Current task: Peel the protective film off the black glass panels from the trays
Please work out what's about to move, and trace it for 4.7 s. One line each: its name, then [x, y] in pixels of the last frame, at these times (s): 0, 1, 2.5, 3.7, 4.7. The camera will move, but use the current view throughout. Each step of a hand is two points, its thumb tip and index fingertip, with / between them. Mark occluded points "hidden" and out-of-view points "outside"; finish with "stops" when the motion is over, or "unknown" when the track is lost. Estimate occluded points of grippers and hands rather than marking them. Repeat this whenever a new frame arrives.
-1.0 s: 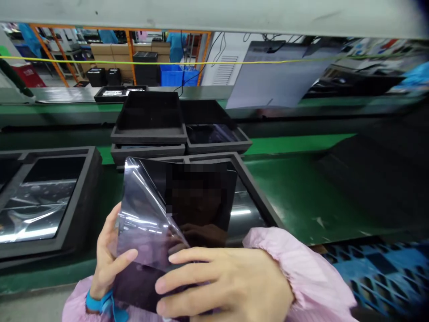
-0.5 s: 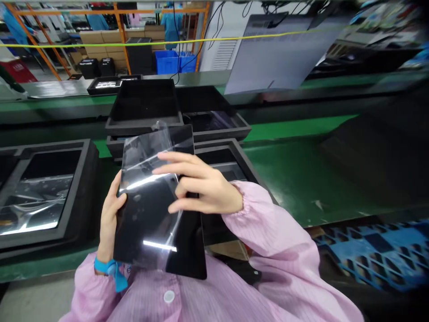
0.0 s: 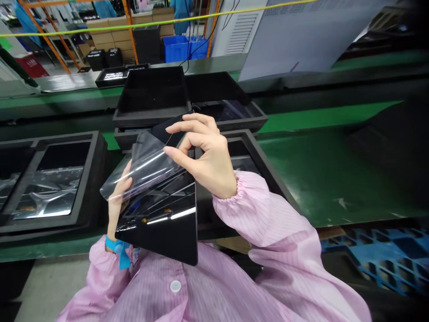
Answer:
black glass panel with clear film: [163, 190] [160, 187] [41, 188] [48, 185] [48, 185]
black glass panel with clear film: [241, 161] hidden [229, 179] [177, 221] [180, 219]
left hand: [134, 179]/[134, 165] [118, 173]/[127, 155] [75, 179]/[76, 164] [155, 217]/[144, 177] [153, 218]/[143, 175]
right hand: [164, 146]/[184, 163] [187, 130]/[196, 147] [201, 131]/[218, 139] unknown

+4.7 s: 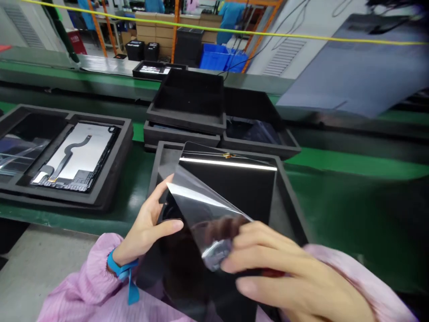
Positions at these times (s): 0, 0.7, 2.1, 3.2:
black glass panel with clear film: [214, 231] [200, 223] [190, 202] [206, 198]
left hand: [186, 221]/[177, 174] [162, 217]/[149, 174] [157, 166]/[165, 153] unknown
right hand: [274, 290]/[240, 294] outside/[212, 292] [226, 150]/[235, 166] [227, 149]/[233, 160]

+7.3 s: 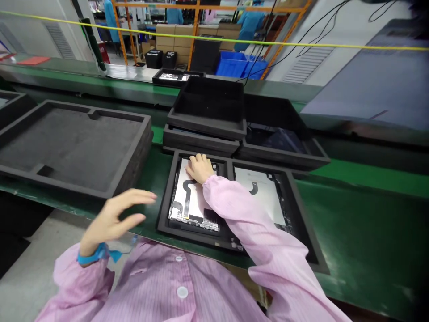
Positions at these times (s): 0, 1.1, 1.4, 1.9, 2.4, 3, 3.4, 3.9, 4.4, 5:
black glass panel with clear film: [194, 195] [218, 206] [218, 206] [214, 214] [228, 220] [231, 223] [234, 221] [227, 213] [243, 196] [220, 195]
left hand: [136, 204]/[146, 192] [200, 191]/[202, 184] [201, 195]/[193, 175] [197, 205]/[189, 176] [204, 223]/[192, 177] [207, 225]/[185, 171] [208, 226]/[184, 170] [196, 180]/[192, 159] unknown
right hand: [188, 166]/[190, 162] [244, 116]/[206, 132] [256, 133]/[225, 144] [267, 225]/[239, 227] [354, 259]/[314, 275] [369, 290]/[333, 298] [296, 292]/[288, 290] [257, 233]/[237, 231] [259, 148]/[268, 169] [253, 148]/[260, 167]

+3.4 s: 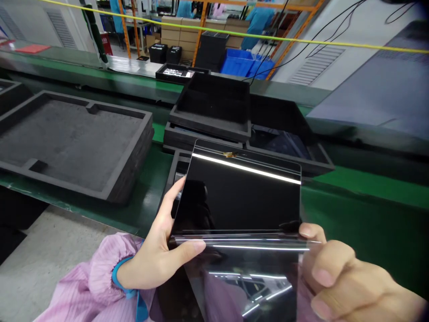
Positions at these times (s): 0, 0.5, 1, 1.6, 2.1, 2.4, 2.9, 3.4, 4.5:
black glass panel with clear film: [238, 234] [216, 220] [218, 199] [204, 196] [220, 202] [216, 203] [44, 71] [84, 147] [96, 147]
black glass panel with clear film: [194, 200] [194, 200] [194, 200] [194, 200] [194, 200] [194, 200] [194, 200] [194, 200] [207, 194]
left hand: [208, 237]/[185, 173] [197, 184]/[193, 160] unknown
right hand: [301, 314]/[292, 310] [261, 246]/[239, 243] [269, 153]/[276, 177] [261, 153]/[267, 174] [272, 153]/[263, 170] [263, 154]/[252, 167] [215, 174]/[214, 172] [213, 169]/[212, 169] [243, 144]/[244, 143]

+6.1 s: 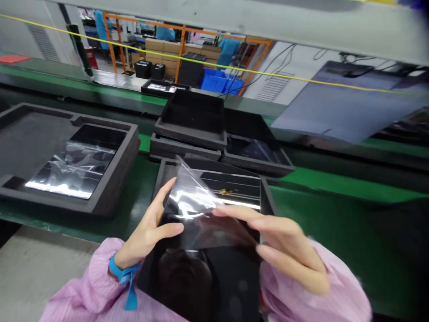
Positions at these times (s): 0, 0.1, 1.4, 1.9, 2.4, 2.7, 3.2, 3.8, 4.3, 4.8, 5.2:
black glass panel with clear film: [204, 246] [204, 242] [210, 201] [192, 208] [190, 219] [182, 201] [201, 204] hidden hidden [248, 116] [251, 116]
small black foam tray: [256, 140] [256, 140] [256, 140] [256, 140] [256, 140] [256, 140] [256, 140] [256, 140] [256, 140] [256, 140] [264, 129]
left hand: [187, 224]/[178, 177] [185, 216]/[181, 177] [176, 177]/[175, 152] [157, 185]/[153, 163] [148, 194]/[142, 171] [161, 180]/[149, 160] [185, 174]/[169, 152] [185, 194]/[188, 191] unknown

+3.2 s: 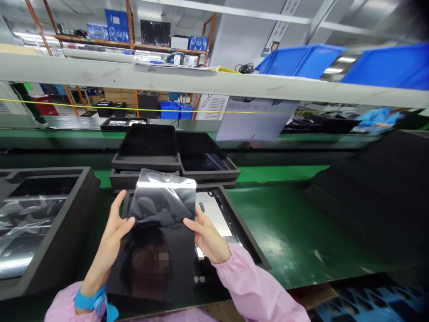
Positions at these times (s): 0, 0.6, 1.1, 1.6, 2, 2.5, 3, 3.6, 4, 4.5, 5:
black glass panel with clear film: [158, 237] hidden hidden [192, 142] [194, 142] [192, 144] [190, 145] [187, 149] stops
black glass panel with clear film: [216, 225] [216, 225] [216, 225] [216, 225] [216, 225] [216, 225] [216, 225] [206, 237] [207, 237] [205, 243] [130, 251]
small black foam tray: [147, 148] [147, 148] [147, 148] [147, 148] [148, 146] [144, 137] [143, 147] [146, 155] stops
small black foam tray: [204, 156] [204, 156] [204, 156] [204, 156] [206, 149] [208, 137] [202, 157] [196, 162] stops
left hand: [134, 212]/[122, 191] [149, 229]/[154, 223] unknown

